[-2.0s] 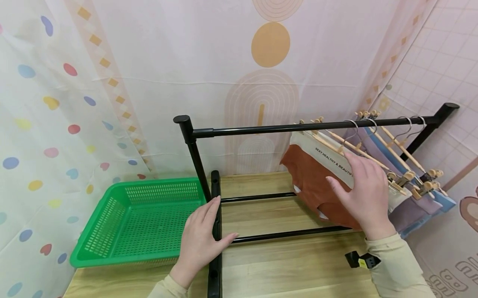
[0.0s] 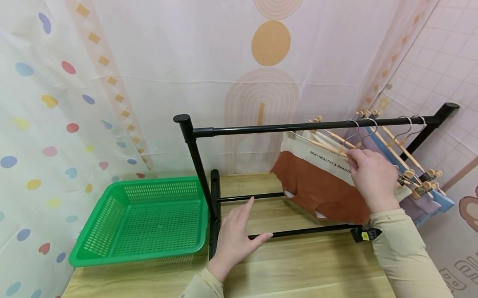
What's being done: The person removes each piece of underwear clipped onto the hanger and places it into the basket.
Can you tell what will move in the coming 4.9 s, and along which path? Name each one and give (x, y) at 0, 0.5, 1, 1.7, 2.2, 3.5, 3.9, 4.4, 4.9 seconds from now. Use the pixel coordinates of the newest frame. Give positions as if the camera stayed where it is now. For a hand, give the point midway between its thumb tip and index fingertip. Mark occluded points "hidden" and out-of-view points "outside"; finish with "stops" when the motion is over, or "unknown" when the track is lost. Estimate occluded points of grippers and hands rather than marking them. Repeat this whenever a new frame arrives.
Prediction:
rust-brown underwear with white waistband: (326, 180) (328, 178) (324, 187) (314, 199) (303, 203) (271, 212) (264, 213) (258, 216) (255, 220)
wooden clip hanger: (341, 152) (345, 149) (341, 161) (328, 177) (318, 180) (288, 190) (281, 193) (275, 198) (270, 202)
left hand: (252, 213) (258, 213) (264, 204) (254, 190) (245, 178) (224, 189) (219, 193) (216, 197) (213, 203)
right hand: (334, 154) (340, 150) (335, 162) (323, 177) (312, 180) (282, 190) (275, 193) (270, 197) (265, 200)

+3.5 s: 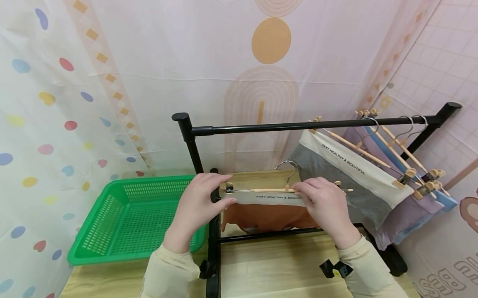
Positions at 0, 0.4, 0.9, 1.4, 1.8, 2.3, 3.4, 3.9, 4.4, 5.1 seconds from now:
rust-brown underwear with white waistband: (270, 212) (264, 213) (257, 216) (254, 219) (253, 221) stops
wooden clip hanger: (288, 190) (281, 193) (275, 198) (270, 201) (268, 203) (265, 204) (262, 208) stops
left hand: (223, 189) (218, 192) (215, 197) (212, 202) (210, 205) (209, 206) stops
right hand: (281, 189) (274, 192) (270, 196) (265, 200) (262, 202) (260, 204) (257, 206) (257, 207) unknown

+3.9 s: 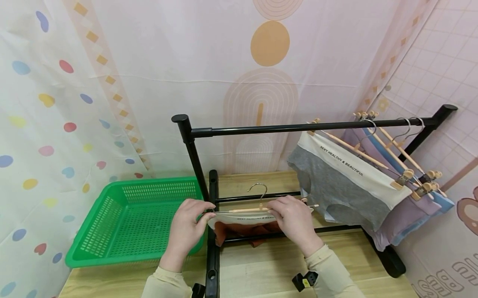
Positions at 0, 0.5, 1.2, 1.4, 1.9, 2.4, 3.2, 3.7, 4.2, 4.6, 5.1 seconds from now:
rust-brown underwear with white waistband: (247, 227) (248, 226) (250, 225) (250, 225) (250, 225) (253, 226) stops
wooden clip hanger: (261, 209) (260, 209) (261, 210) (260, 210) (258, 209) (257, 210) (256, 211) (256, 211) (255, 212) (254, 213) (250, 212)
left hand: (206, 210) (205, 210) (205, 208) (206, 208) (214, 206) (228, 208) (238, 210) (236, 209) (234, 209) (231, 210) (228, 210)

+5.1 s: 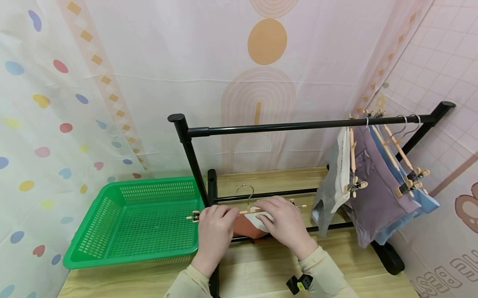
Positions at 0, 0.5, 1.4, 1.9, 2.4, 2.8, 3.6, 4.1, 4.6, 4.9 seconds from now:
wooden clip hanger: (248, 211) (237, 210) (218, 213) (215, 215) stops
left hand: (225, 209) (218, 209) (200, 210) (196, 212) stops
right hand: (244, 210) (250, 202) (253, 202) (250, 207) (249, 208) (249, 210) stops

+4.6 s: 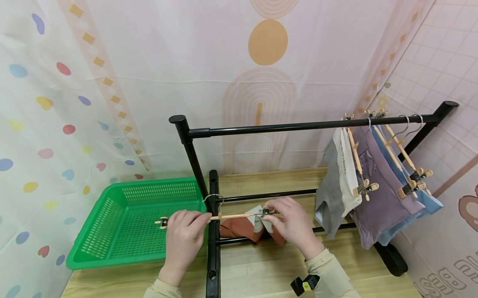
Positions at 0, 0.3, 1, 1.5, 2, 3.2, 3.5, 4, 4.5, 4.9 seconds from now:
wooden clip hanger: (219, 218) (218, 218) (217, 215) (217, 214) (218, 216) (227, 219) (229, 220) (232, 220) (236, 218) (239, 217)
left hand: (199, 214) (199, 214) (197, 212) (197, 211) (199, 213) (208, 216) (209, 216) (212, 216) (214, 214) (217, 212)

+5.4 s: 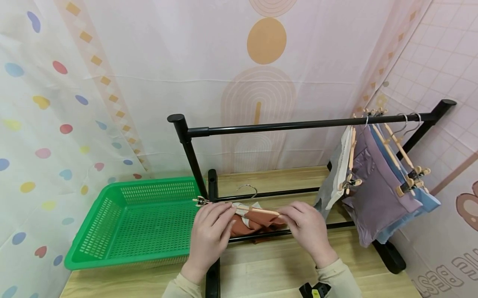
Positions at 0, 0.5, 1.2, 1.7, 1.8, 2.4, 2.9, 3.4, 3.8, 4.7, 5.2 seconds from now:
rust-brown underwear with white waistband: (252, 222) (252, 222) (252, 222) (252, 222) (252, 222) (252, 222) (260, 218) (258, 218) (259, 221) (254, 217) (242, 214)
wooden clip hanger: (250, 209) (259, 205) (270, 200) (274, 201) (274, 201) (276, 204) (276, 205) (278, 205) (280, 204) (284, 204) (286, 204)
left hand: (225, 212) (236, 222) (243, 220) (244, 219) (244, 219) (248, 220) (247, 221) (245, 224) (245, 222) (237, 210) (223, 203)
right hand: (266, 212) (275, 210) (283, 208) (285, 210) (286, 210) (287, 214) (287, 215) (289, 215) (290, 215) (294, 215) (296, 215)

